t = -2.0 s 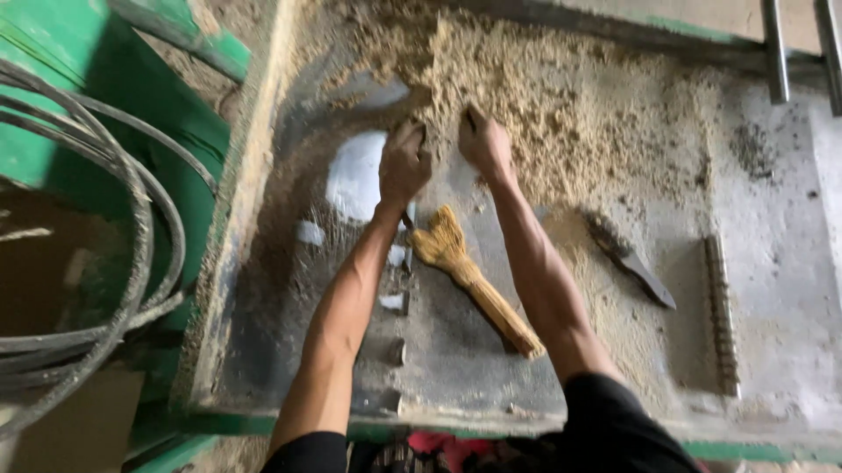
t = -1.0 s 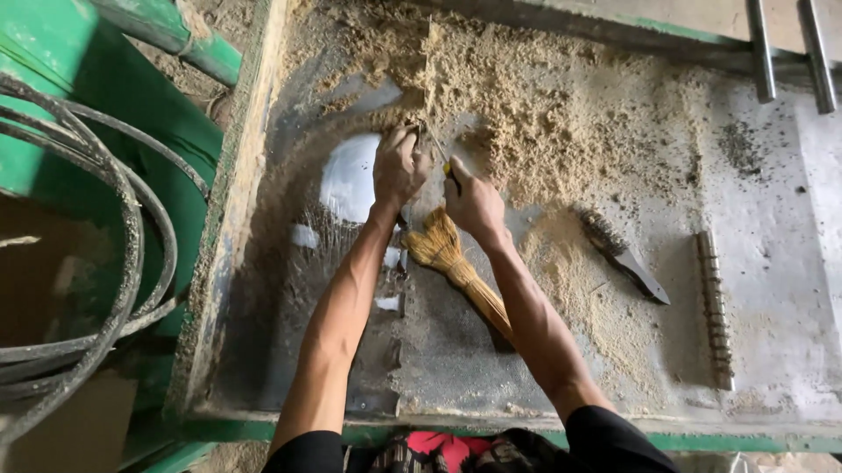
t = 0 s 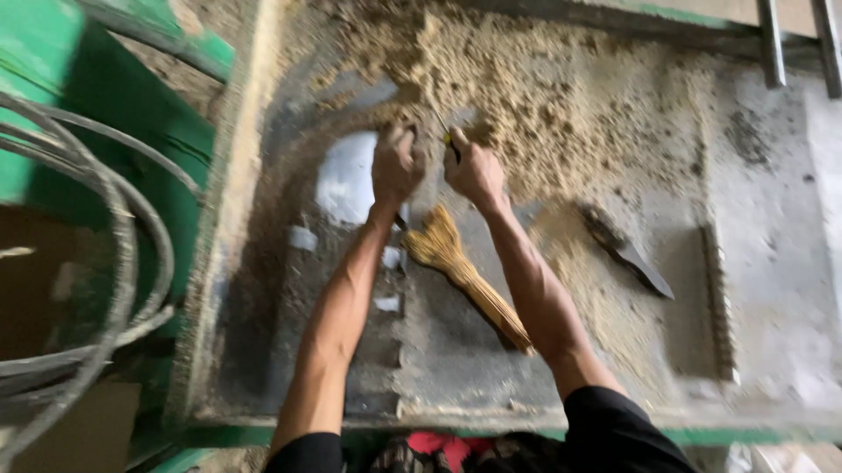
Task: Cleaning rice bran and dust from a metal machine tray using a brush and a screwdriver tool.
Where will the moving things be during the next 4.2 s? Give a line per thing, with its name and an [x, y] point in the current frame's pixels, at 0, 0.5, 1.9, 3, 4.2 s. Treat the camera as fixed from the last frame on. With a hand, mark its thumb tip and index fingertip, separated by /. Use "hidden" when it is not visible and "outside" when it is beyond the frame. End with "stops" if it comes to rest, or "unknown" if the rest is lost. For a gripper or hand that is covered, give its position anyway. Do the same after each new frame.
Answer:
screwdriver with yellow and black handle: [446, 135] [450, 163] [461, 124] [463, 187] [459, 165]
right hand: [451, 148]/[452, 129] [451, 165]/[449, 151] [457, 143]/[462, 119] [469, 201]/[469, 178] [466, 178]/[462, 160]

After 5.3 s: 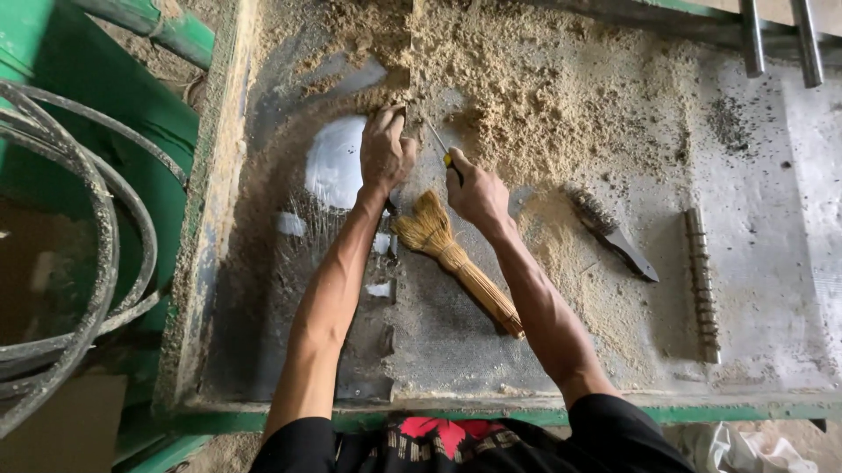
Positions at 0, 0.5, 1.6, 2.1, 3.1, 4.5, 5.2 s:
screwdriver with yellow and black handle: [446, 156] [442, 148] [437, 125] [454, 184] [443, 147] [432, 158] [437, 171]
left hand: [403, 136]/[401, 114] [403, 140]/[400, 121] [407, 135]/[406, 118] [402, 139]/[402, 117] [403, 136]/[403, 123] [399, 126]/[389, 96] [388, 130]/[386, 105]
right hand: [452, 167]/[451, 146] [447, 156]/[444, 140] [437, 139]/[438, 125] [461, 195]/[457, 177] [449, 154]/[447, 137] [434, 165]/[429, 154] [441, 172]/[439, 156]

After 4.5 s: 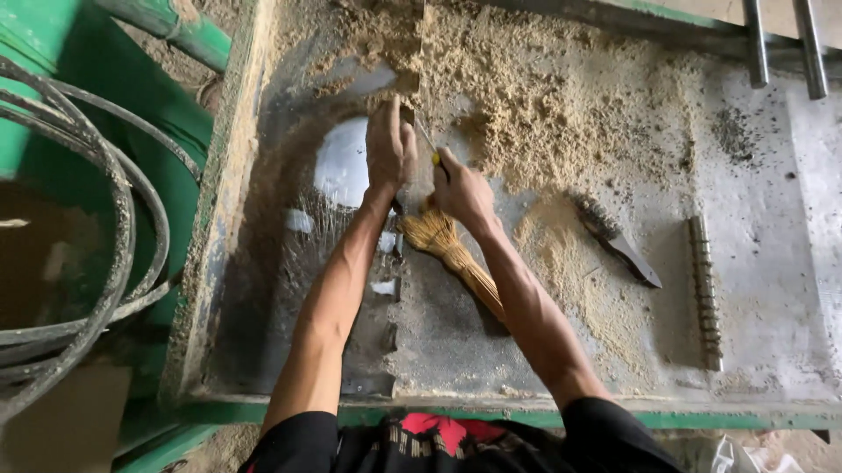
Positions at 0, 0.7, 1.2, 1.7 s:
screwdriver with yellow and black handle: [435, 156] [440, 170] [427, 140] [452, 146]
left hand: [404, 125]/[394, 95] [393, 128]/[391, 103] [376, 116]/[367, 88] [377, 121]/[372, 92]
right hand: [438, 163]/[433, 153] [444, 171]/[443, 155] [434, 150]/[437, 132] [462, 154]/[460, 145]

